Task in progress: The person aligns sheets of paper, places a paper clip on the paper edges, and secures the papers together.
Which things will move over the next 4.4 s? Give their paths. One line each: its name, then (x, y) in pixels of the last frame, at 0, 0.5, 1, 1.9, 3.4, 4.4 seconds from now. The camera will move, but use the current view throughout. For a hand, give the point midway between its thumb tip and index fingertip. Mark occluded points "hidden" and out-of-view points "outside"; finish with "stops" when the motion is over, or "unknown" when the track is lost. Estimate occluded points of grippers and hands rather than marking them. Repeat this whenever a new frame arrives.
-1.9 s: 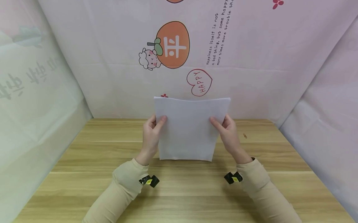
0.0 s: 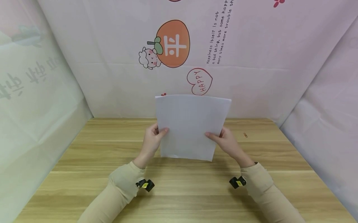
left hand: (172, 125) (172, 125) (171, 126) (170, 131) (161, 103) (160, 98)
right hand: (209, 130) (210, 128) (209, 131) (209, 137) stops

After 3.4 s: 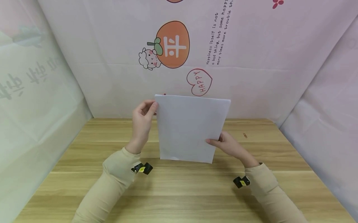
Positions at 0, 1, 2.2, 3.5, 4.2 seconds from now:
right hand: (209, 135) (210, 138) (219, 146) (236, 139) (245, 134)

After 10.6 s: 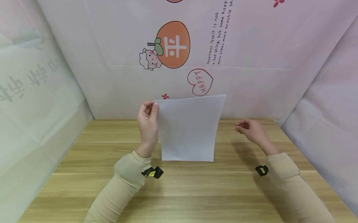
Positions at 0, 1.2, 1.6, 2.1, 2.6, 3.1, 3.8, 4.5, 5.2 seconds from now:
small red paper clip: (237, 130) (229, 130) (226, 128) (220, 128) (216, 127) (212, 125) (204, 121) (198, 118) (193, 114)
right hand: (240, 127) (232, 126) (228, 125) (223, 125) (219, 124) (215, 123) (208, 119) (202, 116) (197, 112)

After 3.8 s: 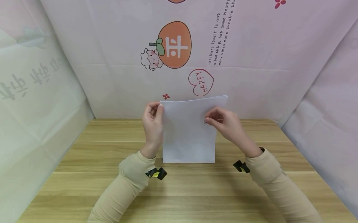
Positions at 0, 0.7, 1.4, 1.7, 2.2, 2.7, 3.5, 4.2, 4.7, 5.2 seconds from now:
small red paper clip: (205, 121) (199, 118) (194, 114) (192, 111) (188, 107) (185, 102) (183, 99) (178, 100) stops
right hand: (209, 120) (203, 116) (198, 112) (196, 109) (193, 104) (190, 99) (188, 96) (183, 96) (181, 98) (181, 99)

